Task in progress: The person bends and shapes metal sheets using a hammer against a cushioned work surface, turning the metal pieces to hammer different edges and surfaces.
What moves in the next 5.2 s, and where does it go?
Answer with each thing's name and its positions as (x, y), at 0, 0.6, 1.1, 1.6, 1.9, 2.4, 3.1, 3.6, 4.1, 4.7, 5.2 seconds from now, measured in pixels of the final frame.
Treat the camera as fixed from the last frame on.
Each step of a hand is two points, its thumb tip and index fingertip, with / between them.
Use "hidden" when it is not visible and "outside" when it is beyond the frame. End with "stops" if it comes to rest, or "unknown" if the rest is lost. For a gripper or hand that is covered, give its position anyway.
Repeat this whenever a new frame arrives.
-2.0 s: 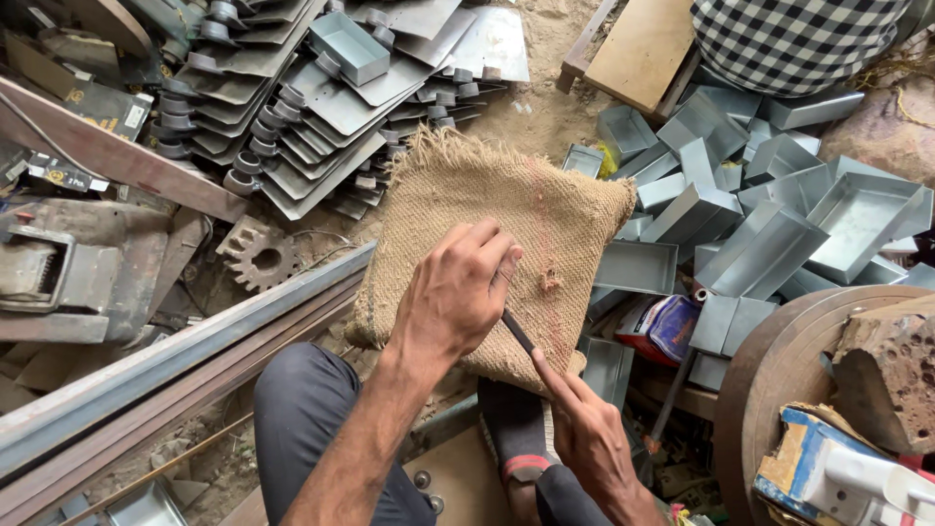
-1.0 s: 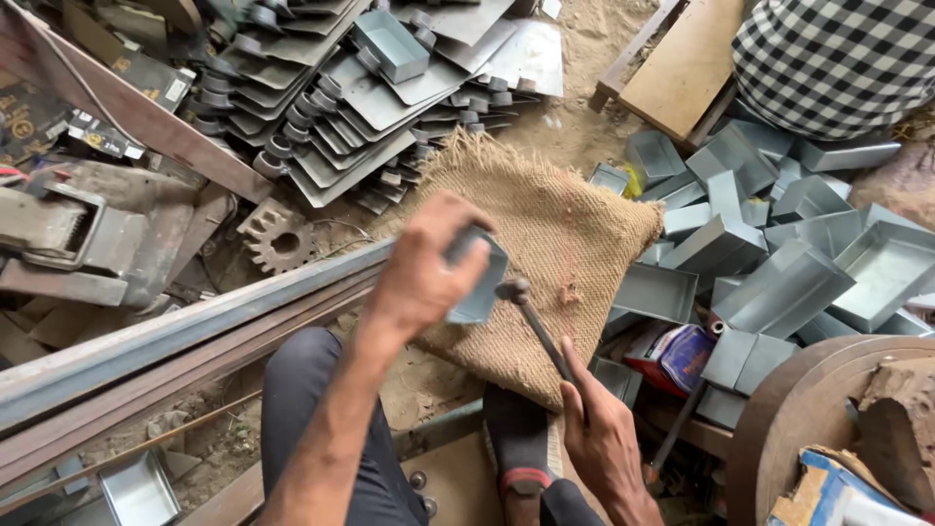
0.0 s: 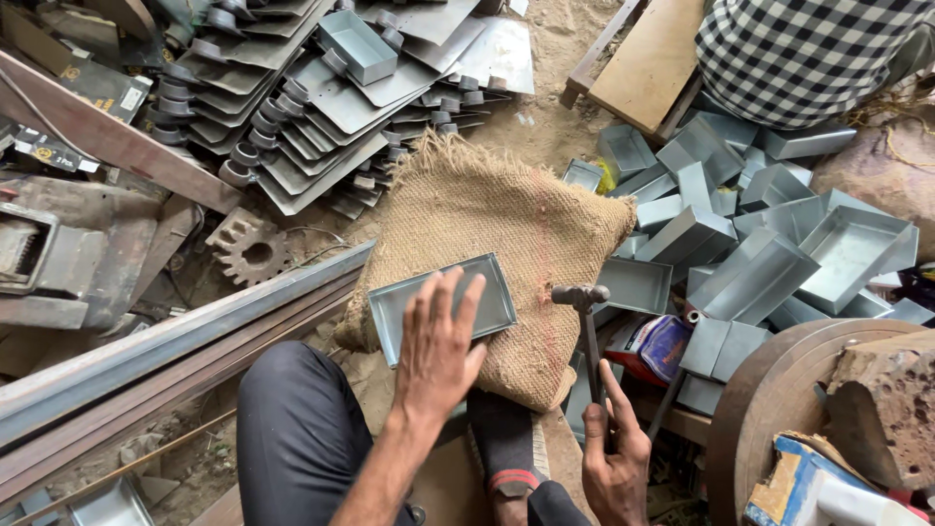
ball-peen hammer: (590, 346) (603, 359) (645, 358) (596, 348) (695, 397) (753, 413) (589, 375) (551, 366) (647, 378) (596, 394) (652, 376)
rectangular sheet-metal box: (441, 308) (477, 328) (456, 313) (457, 318) (456, 315) (453, 315) (426, 305) (435, 308) (440, 309) (454, 308) (464, 303)
left hand: (483, 349)/(475, 276) (495, 343)/(473, 289) (505, 303)/(468, 297) (477, 301)/(472, 301) (478, 297)/(469, 296) (482, 305)/(469, 295) (463, 341)/(440, 356) (468, 346)/(447, 356) (472, 341)/(454, 357) (479, 333)/(474, 340) (473, 326)/(480, 290)
right hand: (589, 407)/(608, 362) (606, 414)/(620, 375) (633, 416)/(650, 392) (617, 416)/(615, 388) (637, 414)/(644, 393) (667, 424)/(664, 414) (605, 427)/(600, 423) (579, 418)/(578, 397) (642, 430)/(636, 418) (603, 448)/(598, 434) (629, 409)/(626, 402)

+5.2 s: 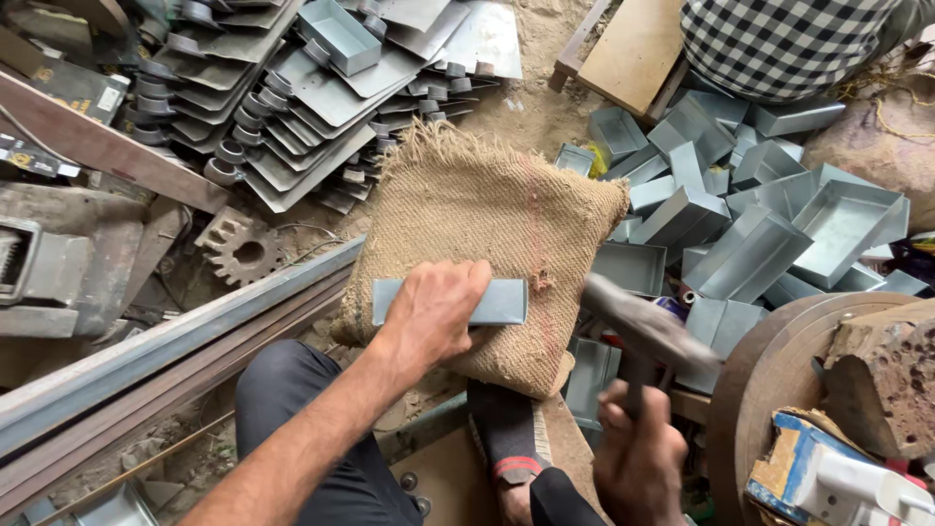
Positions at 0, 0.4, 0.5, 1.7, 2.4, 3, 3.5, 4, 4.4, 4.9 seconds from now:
ball-peen hammer: (638, 365) (630, 334) (611, 348) (638, 282) (528, 274) (572, 298) (710, 318) (580, 295) (586, 300) (659, 289)
rectangular sheet-metal box: (450, 301) (448, 297) (444, 273) (485, 297) (484, 301) (492, 294) (493, 296) (498, 293) (501, 296) (501, 286)
left hand: (459, 324)/(465, 287) (466, 326)/(470, 273) (480, 318)/(492, 255) (505, 353)/(450, 249) (509, 350)/(450, 251) (514, 347)/(459, 250) (515, 346)/(459, 252) (519, 343)/(449, 246) (517, 346)/(458, 248) (510, 344)/(453, 247)
right hand: (616, 400)/(614, 392) (622, 395)/(611, 397) (610, 405)/(599, 406) (653, 375)/(670, 317) (592, 373)/(563, 300) (605, 391)/(604, 333) (697, 412)/(732, 357) (603, 395)/(610, 330) (611, 399)/(613, 332) (681, 399)/(688, 339)

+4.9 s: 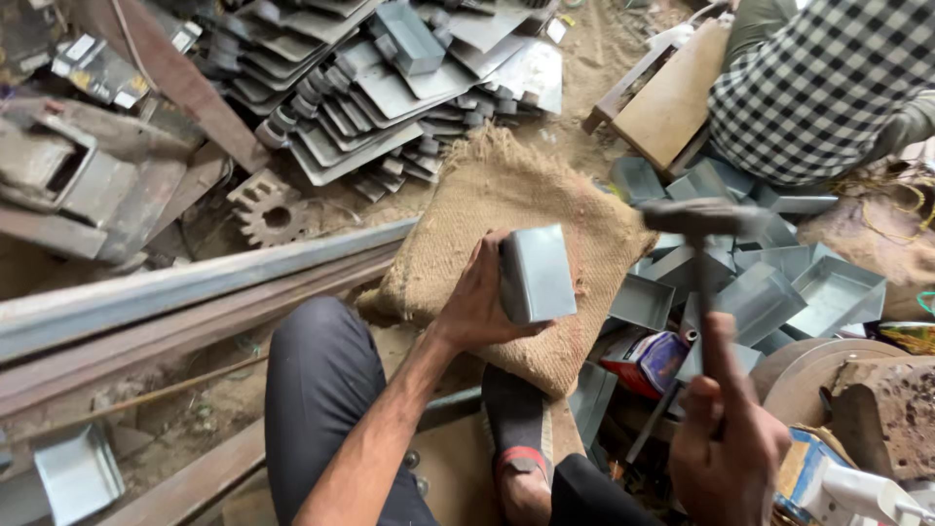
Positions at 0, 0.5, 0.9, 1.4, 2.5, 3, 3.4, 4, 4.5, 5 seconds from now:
ball-peen hammer: (704, 281) (736, 344) (727, 359) (624, 283) (594, 376) (587, 375) (585, 378) (630, 355) (613, 350) (629, 319)
rectangular sheet-metal box: (538, 275) (536, 276) (535, 277) (533, 276) (481, 309) (493, 311) (518, 301) (478, 290) (490, 283) (490, 263)
left hand: (539, 327)/(497, 233) (545, 327)/(503, 229) (546, 328)/(498, 230) (547, 328)/(507, 231) (427, 275)/(488, 268) (437, 258)/(519, 258) (475, 252)/(522, 259) (471, 254)/(469, 260) (473, 243)/(470, 248) (473, 248)/(462, 236)
right hand: (708, 381)/(727, 323) (717, 425)/(753, 379) (712, 432)/(741, 389) (632, 381)/(649, 322) (588, 424)/(600, 381) (588, 416)/(580, 392) (606, 400)/(570, 418) (632, 395)/(614, 404) (618, 399)/(607, 404) (647, 367)/(649, 387)

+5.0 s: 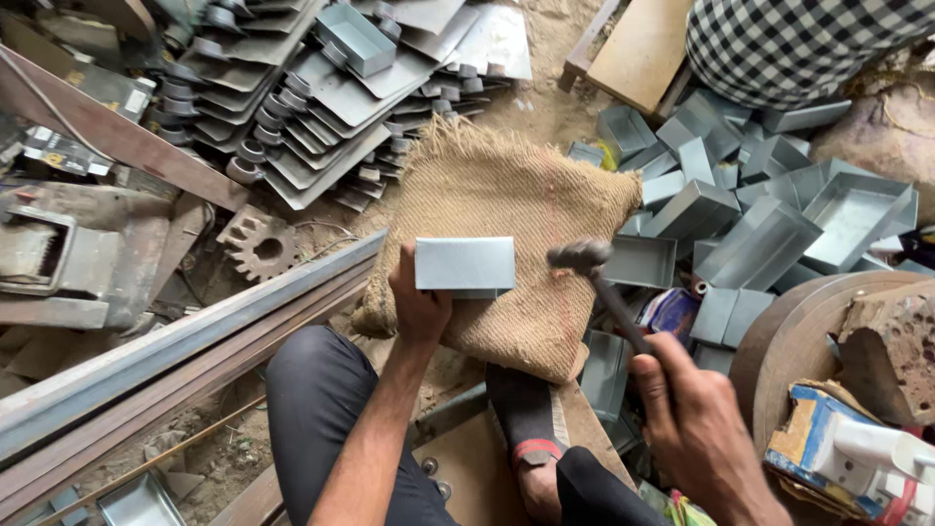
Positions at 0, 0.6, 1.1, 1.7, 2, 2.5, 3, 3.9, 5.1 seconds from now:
ball-peen hammer: (612, 304) (665, 285) (679, 354) (580, 394) (672, 387) (529, 305) (504, 353) (637, 368) (566, 335)
rectangular sheet-metal box: (465, 267) (469, 276) (470, 277) (475, 273) (483, 262) (493, 256) (491, 263) (450, 284) (507, 286)
left hand: (443, 257)/(433, 245) (442, 263)/(434, 243) (441, 262)/(436, 246) (444, 261)/(439, 243) (444, 259)/(443, 240) (452, 263)/(445, 239) (463, 271)/(448, 236) (464, 298)/(453, 235) (477, 332)/(527, 242)
right hand: (636, 354)/(643, 371) (675, 340)/(665, 349) (654, 382)/(648, 394) (606, 422)/(605, 418) (661, 408)/(643, 387) (560, 353)/(572, 361) (551, 394)/(556, 373) (641, 417)/(621, 426) (584, 363)/(582, 380)

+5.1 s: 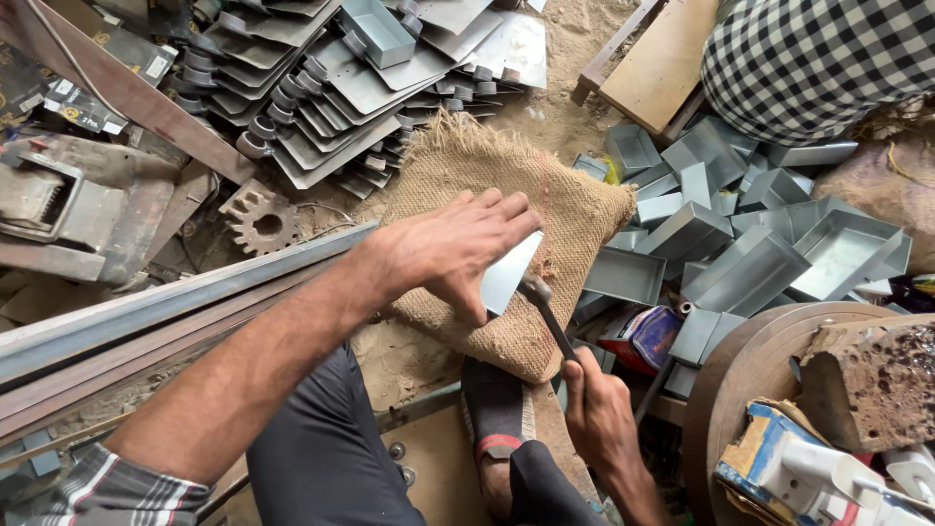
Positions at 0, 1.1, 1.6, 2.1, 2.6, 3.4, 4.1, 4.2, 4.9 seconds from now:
ball-peen hammer: (555, 329) (544, 319) (543, 331) (535, 354) (522, 347) (538, 316) (581, 356) stops
rectangular sheet-metal box: (501, 273) (504, 284) (504, 292) (501, 285) (499, 286) (500, 285) (411, 300) (416, 299) (458, 285)
left hand: (468, 315)/(524, 233) (464, 329)/(532, 242) (467, 333)/(531, 249) (470, 330)/(529, 248) (466, 332)/(530, 233) (464, 326)/(526, 247) (360, 299)/(380, 297) (365, 301)/(380, 297) (481, 301)/(456, 271)
right hand: (571, 357)/(567, 374) (557, 342)/(566, 351) (560, 363)/(571, 354) (549, 381)/(551, 365) (545, 375)/(549, 364) (552, 335)/(563, 346) (592, 389)/(586, 424) (590, 386)/(586, 420) (591, 388)/(582, 415)

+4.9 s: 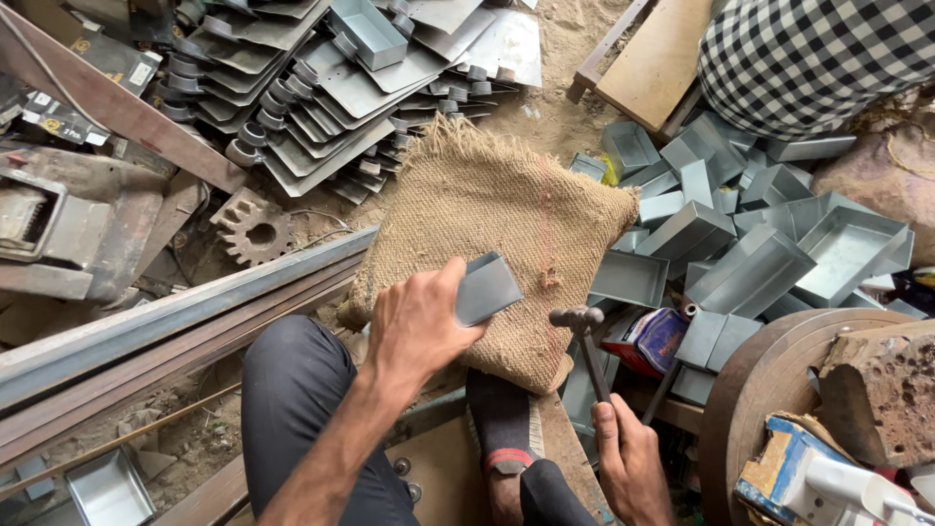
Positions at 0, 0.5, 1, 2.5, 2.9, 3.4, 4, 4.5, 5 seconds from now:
ball-peen hammer: (592, 362) (711, 358) (695, 348) (566, 303) (558, 294) (640, 339) (602, 333) (579, 296) (765, 356)
rectangular sheet-metal box: (465, 297) (480, 298) (482, 299) (478, 302) (478, 302) (493, 343) (479, 228) (473, 227) (492, 219)
left hand: (488, 313)/(461, 282) (505, 312)/(479, 281) (502, 311)/(479, 284) (507, 311)/(478, 288) (511, 313)/(479, 286) (537, 356)/(485, 283) (519, 272)/(437, 197) (514, 267)/(440, 206) (525, 270)/(441, 196)
right hand: (602, 398)/(593, 425) (688, 405)/(665, 404) (674, 400)/(647, 403) (585, 346)/(572, 362) (573, 344)/(566, 359) (644, 386)/(616, 408) (622, 386)/(617, 393) (583, 348)/(590, 353) (717, 396)/(684, 388)

